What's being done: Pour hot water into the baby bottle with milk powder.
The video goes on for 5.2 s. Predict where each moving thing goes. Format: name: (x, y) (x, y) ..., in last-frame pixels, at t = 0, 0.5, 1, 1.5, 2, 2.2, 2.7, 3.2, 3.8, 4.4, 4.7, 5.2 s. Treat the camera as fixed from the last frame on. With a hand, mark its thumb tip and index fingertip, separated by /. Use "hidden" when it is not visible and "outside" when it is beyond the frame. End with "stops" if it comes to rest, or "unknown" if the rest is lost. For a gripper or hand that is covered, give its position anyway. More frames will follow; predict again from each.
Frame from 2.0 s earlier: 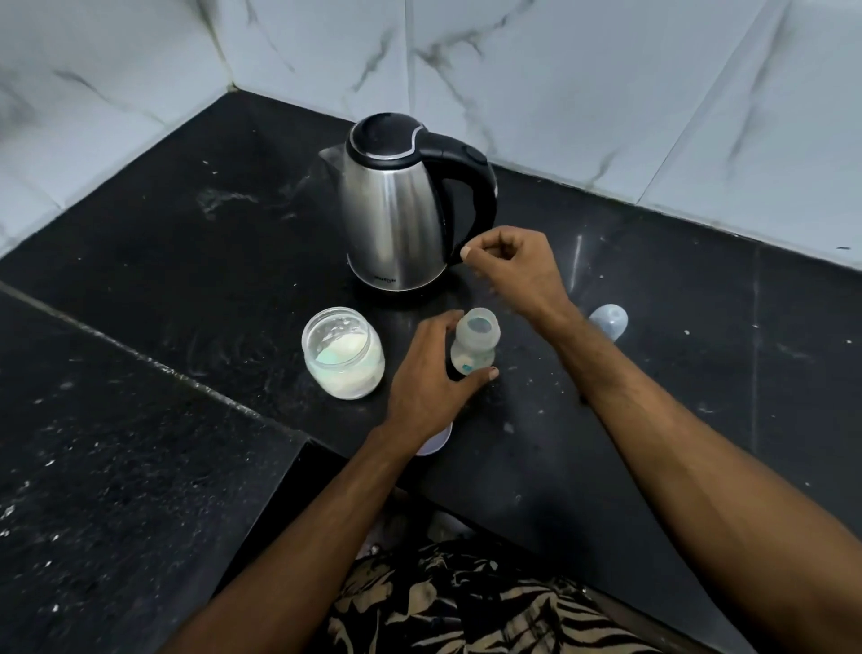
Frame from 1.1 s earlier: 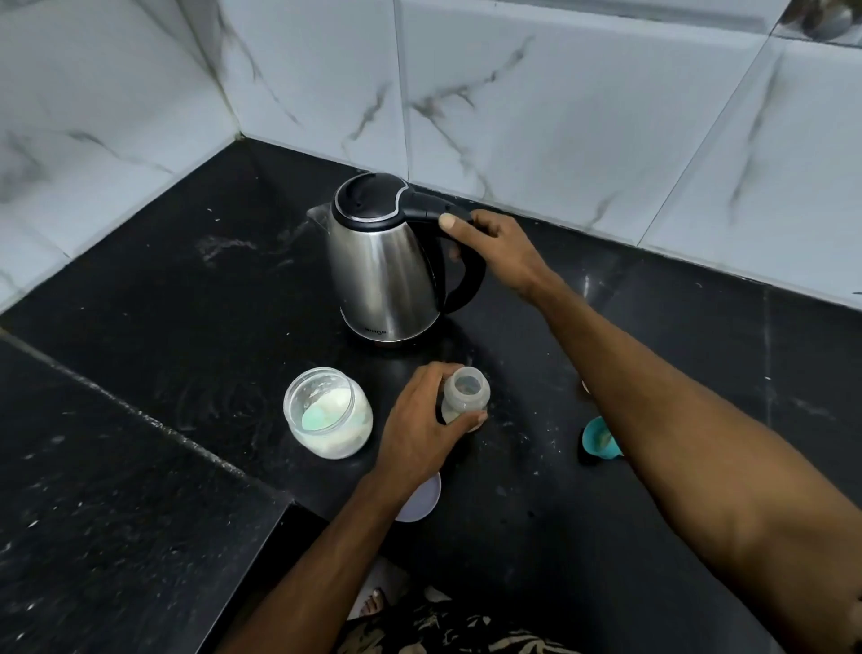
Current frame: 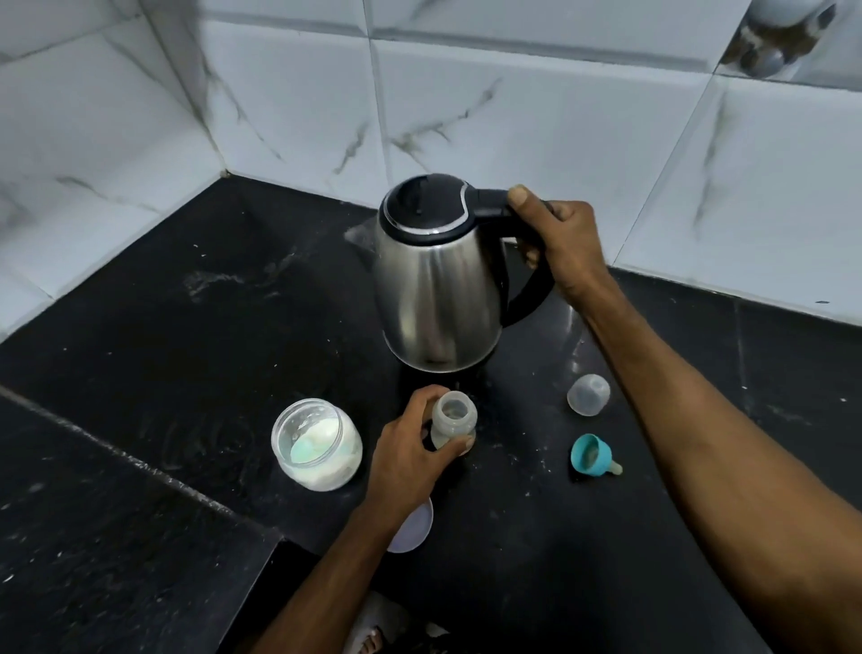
steel electric kettle with black handle: (438, 278) (517, 317) (533, 339) (548, 367) (560, 386) (559, 388) (560, 381) (559, 379) stops
right hand: (508, 187)/(531, 241) (601, 217)/(622, 281) (593, 236)/(637, 291) (571, 281)/(613, 295) (546, 305)/(614, 314) (539, 309)/(604, 317) (521, 309)/(605, 305) (514, 314)/(587, 311) (499, 326)/(580, 310) (494, 324)/(580, 308) (490, 333)/(568, 309) (482, 336)/(561, 313)

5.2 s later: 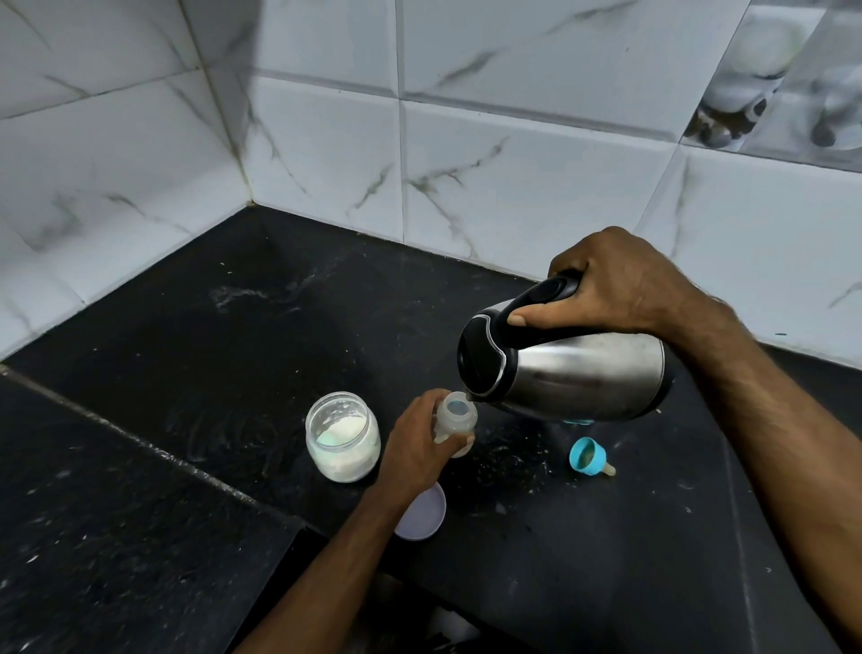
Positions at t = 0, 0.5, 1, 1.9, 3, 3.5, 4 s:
steel electric kettle with black handle: (564, 360) (561, 356) (559, 353) (560, 349) (560, 346) stops
right hand: (512, 318)/(569, 311) (507, 315)/(563, 306) (505, 312)/(565, 301) (505, 310)/(562, 297) (502, 309)/(564, 292) stops

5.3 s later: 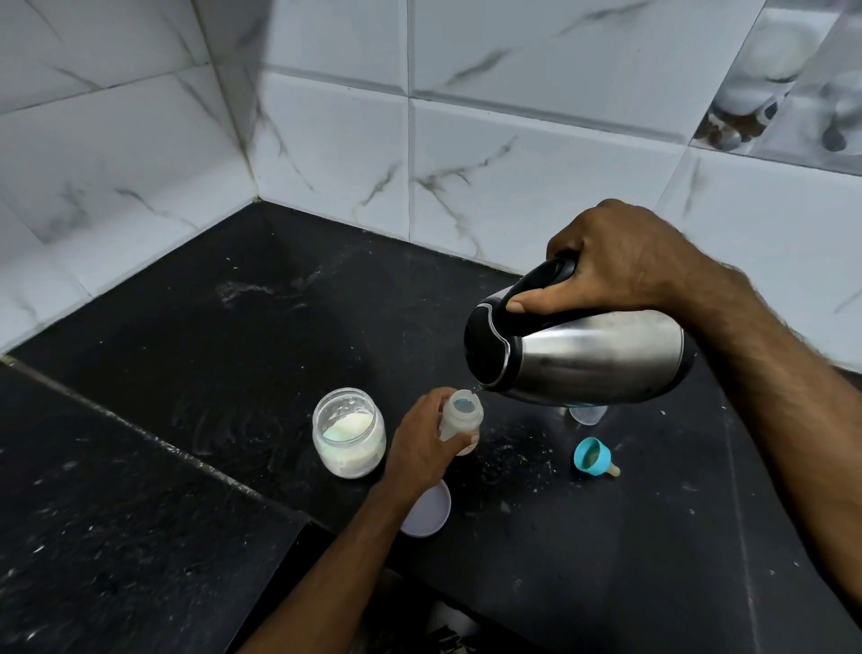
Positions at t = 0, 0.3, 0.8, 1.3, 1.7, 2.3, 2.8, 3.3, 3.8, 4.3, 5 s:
steel electric kettle with black handle: (576, 341) (572, 342) (571, 338) (573, 338) (573, 337) (574, 338) (572, 342) (568, 360) (564, 330) (477, 308) (442, 315)
right hand: (510, 307)/(582, 289) (505, 309)/(575, 289) (505, 304)/(578, 288) (507, 303)/(580, 284) (505, 305)/(578, 287) (506, 302)/(581, 285) (506, 308)/(582, 287) (519, 314)/(572, 306) (579, 243)/(621, 266) (533, 232)/(556, 283) (497, 252)/(506, 301)

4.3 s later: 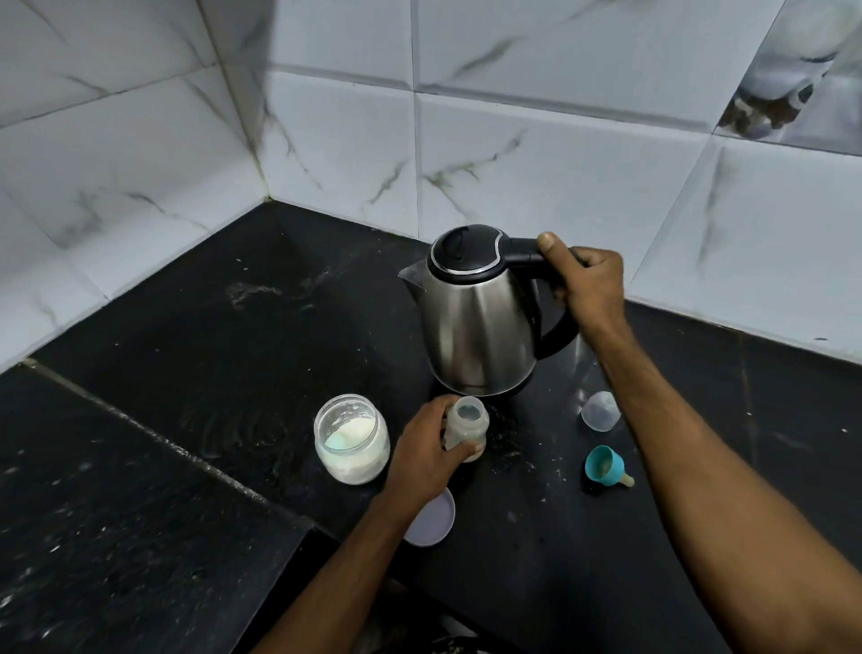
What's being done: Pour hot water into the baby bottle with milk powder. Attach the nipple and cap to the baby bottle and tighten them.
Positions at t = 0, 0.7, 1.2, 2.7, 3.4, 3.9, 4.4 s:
steel electric kettle with black handle: (480, 314) (446, 319) stops
clear plastic baby bottle: (466, 427) (466, 427) (467, 427) (487, 443) stops
bottle nipple with turquoise ring: (606, 467) (606, 467) (606, 467) (540, 430) (492, 426) (492, 426) (494, 413)
left hand: (483, 443)/(467, 404) (478, 445)/(463, 404) (479, 446)/(464, 404) (512, 462)/(490, 415) stops
right hand: (538, 234)/(564, 286) (503, 254)/(513, 303) (511, 264)/(518, 312) (535, 454)/(532, 408) (490, 447)/(474, 409) (493, 449)/(489, 408) (491, 433)/(492, 402)

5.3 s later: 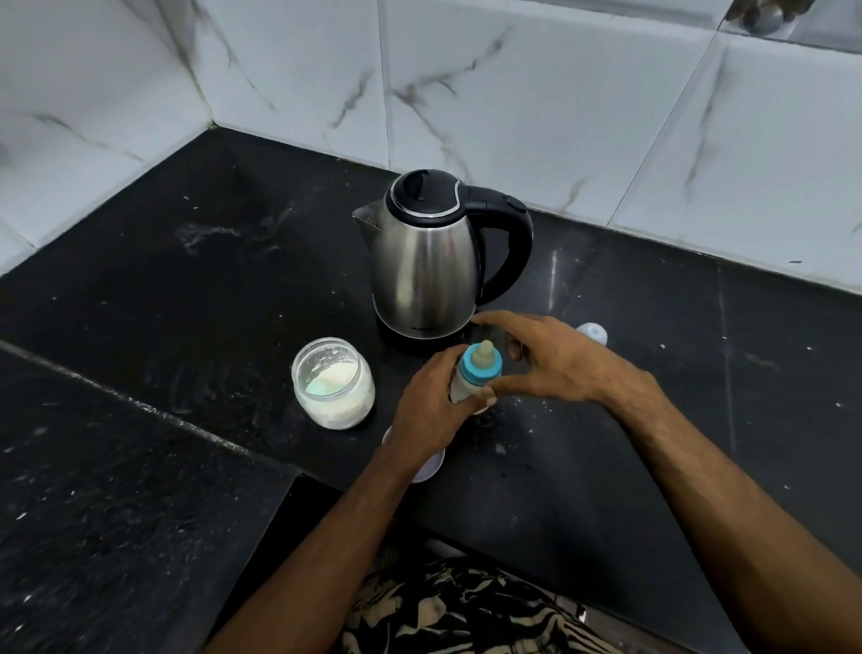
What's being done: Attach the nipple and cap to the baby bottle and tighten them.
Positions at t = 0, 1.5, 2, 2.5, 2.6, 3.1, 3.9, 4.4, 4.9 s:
clear dome bottle cap: (591, 334) (591, 334) (591, 334) (591, 334) (591, 334) (591, 334) (585, 335) (574, 315) (487, 355)
left hand: (500, 391)/(477, 348) (497, 389)/(474, 350) (498, 395)/(478, 350) (491, 393)/(473, 347) (493, 392)/(474, 347) (499, 390)/(475, 347) (486, 403)/(475, 350) (487, 402)/(474, 351) (499, 394)/(480, 352)
right hand: (484, 385)/(473, 324) (471, 393)/(481, 337) (474, 384)/(477, 347) (468, 387)/(481, 343) (472, 388)/(470, 341) (469, 382)/(478, 345) (564, 335)/(575, 321) (557, 321)/(583, 292) (474, 373)/(480, 330)

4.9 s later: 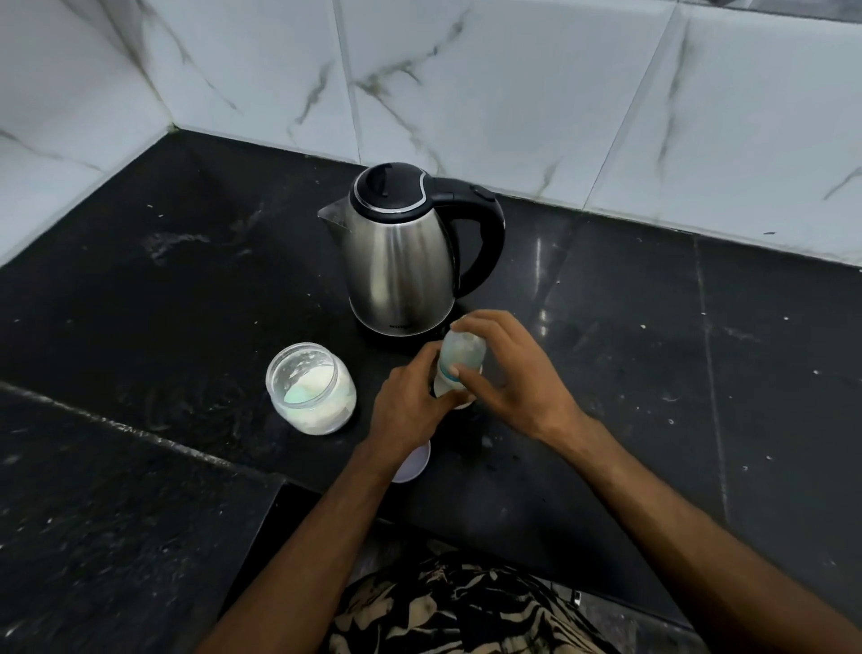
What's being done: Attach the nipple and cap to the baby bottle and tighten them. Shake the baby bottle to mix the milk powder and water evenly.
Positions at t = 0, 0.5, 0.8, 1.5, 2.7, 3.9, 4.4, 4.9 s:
clear plastic baby bottle: (455, 380) (456, 380) (456, 379) (498, 332) (456, 371) (464, 364) (452, 370) (451, 372)
bottle nipple with turquoise ring: (459, 363) (458, 362) (458, 361) (530, 294) (489, 327) (495, 319) (485, 325) (478, 327)
clear dome bottle cap: (462, 351) (460, 352) (460, 351) (546, 275) (500, 312) (506, 303) (496, 309) (488, 308)
left hand: (479, 388)/(459, 346) (453, 385)/(452, 343) (451, 385)/(453, 342) (425, 412)/(413, 377) (416, 417)/(409, 386) stops
right hand: (452, 369)/(455, 325) (441, 381)/(456, 328) (443, 381)/(458, 326) (509, 304)/(560, 261) (465, 343)/(505, 297) (481, 336)/(513, 289) (464, 344)/(500, 294) (466, 348)/(498, 291)

